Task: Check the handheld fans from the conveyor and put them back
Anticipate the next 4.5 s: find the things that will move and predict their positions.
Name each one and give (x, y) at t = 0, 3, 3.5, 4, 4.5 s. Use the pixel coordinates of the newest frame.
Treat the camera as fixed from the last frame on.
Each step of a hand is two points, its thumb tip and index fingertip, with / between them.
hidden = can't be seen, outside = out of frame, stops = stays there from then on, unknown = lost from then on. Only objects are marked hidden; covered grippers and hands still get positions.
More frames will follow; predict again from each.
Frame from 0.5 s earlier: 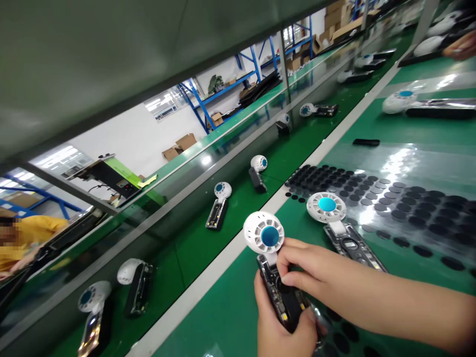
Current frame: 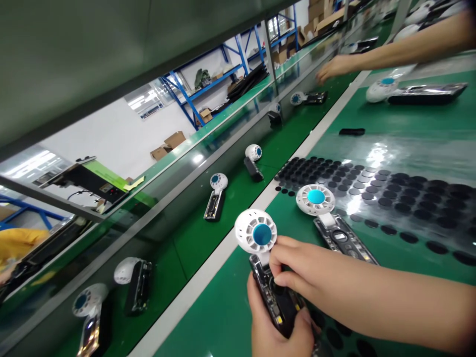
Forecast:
white handheld fan with dark handle: (266, 268) (291, 111) stops
white handheld fan with dark handle: hidden (251, 193) (271, 260) (277, 262) (277, 265)
left hand: (303, 303)/(258, 271) (252, 206)/(259, 210) (298, 285)/(261, 259) (301, 289)/(264, 263) (289, 283)/(263, 258)

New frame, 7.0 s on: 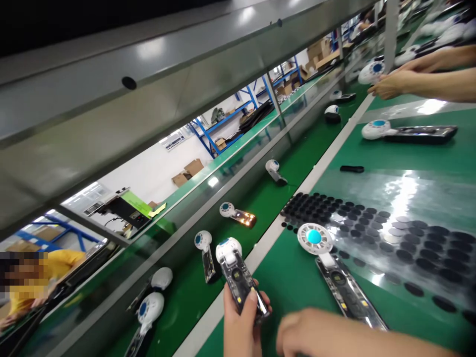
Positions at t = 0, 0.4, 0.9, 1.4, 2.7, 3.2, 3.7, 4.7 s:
white handheld fan with dark handle: (239, 278) (278, 306) (281, 302) (285, 302) (243, 298) (229, 226) (261, 193) (261, 193)
white handheld fan with dark handle: (146, 322) (146, 322) (146, 322) (146, 322) (146, 322) (146, 322) (206, 265) (234, 326)
left hand: (254, 283)/(244, 278) (293, 323)/(271, 298) (304, 333)/(274, 303) (308, 336)/(275, 303) (247, 293)/(244, 288) (236, 222)/(233, 223) (215, 259)/(216, 267) (236, 308)/(239, 294)

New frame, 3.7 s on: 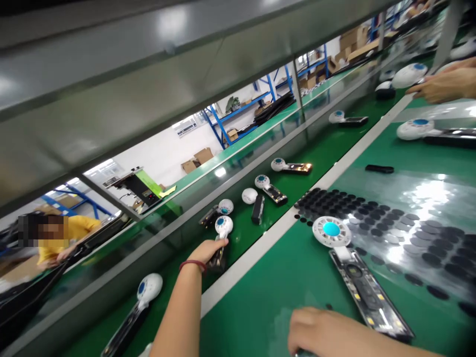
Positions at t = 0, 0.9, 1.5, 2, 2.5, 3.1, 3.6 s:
white handheld fan with dark handle: (221, 241) (250, 294) (264, 290) (321, 268) (307, 251) stops
white handheld fan with dark handle: (216, 212) (216, 212) (216, 212) (216, 212) (250, 185) (276, 296) (255, 309)
left hand: (224, 240)/(225, 247) (245, 283)/(247, 273) (271, 287)/(249, 270) (307, 254)/(307, 255) (246, 196)/(241, 194) (306, 332)/(272, 280) (303, 339)/(265, 302)

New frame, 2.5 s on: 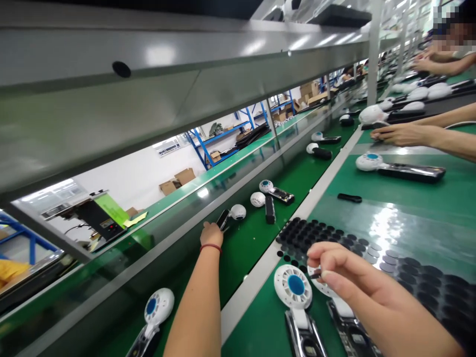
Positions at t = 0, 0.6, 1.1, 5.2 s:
white handheld fan with dark handle: (229, 217) outside outside outside
left hand: (226, 227)/(221, 225) outside outside (168, 303)/(165, 298)
right hand: (321, 269)/(321, 285) outside outside outside

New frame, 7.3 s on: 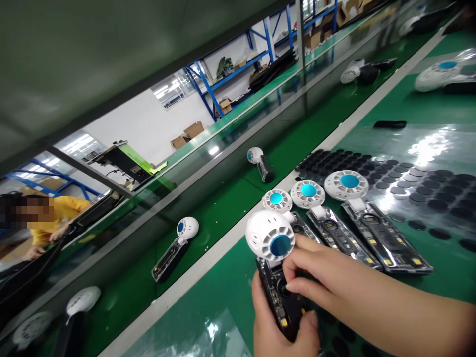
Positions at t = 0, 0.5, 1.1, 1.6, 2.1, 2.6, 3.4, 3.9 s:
white handheld fan with dark handle: (277, 270) (278, 268) (280, 278) (229, 196) (244, 173) stops
white handheld fan with dark handle: (176, 247) (176, 247) (176, 247) (176, 247) (213, 210) (244, 251) (269, 262) (272, 258)
left hand: (305, 311)/(261, 270) (305, 309)/(263, 268) (272, 281)/(258, 269) (234, 197)/(236, 197) (210, 218)/(209, 218) (258, 252)/(254, 254) (297, 291)/(263, 268) (299, 295)/(262, 269)
right hand: (293, 279)/(295, 288) (292, 280)/(291, 290) (285, 278)/(276, 266) outside/(300, 331) (348, 309)/(315, 302) (326, 300)/(312, 307) (286, 259)/(284, 272) (290, 265)/(286, 275)

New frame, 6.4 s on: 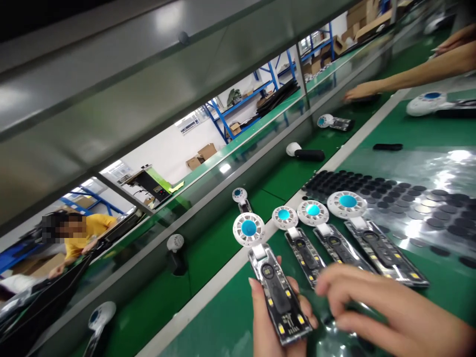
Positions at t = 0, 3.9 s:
white handheld fan with dark handle: (266, 273) (248, 251)
left hand: (253, 272)/(278, 264) (239, 257)/(244, 251)
right hand: (323, 300)/(334, 318) outside

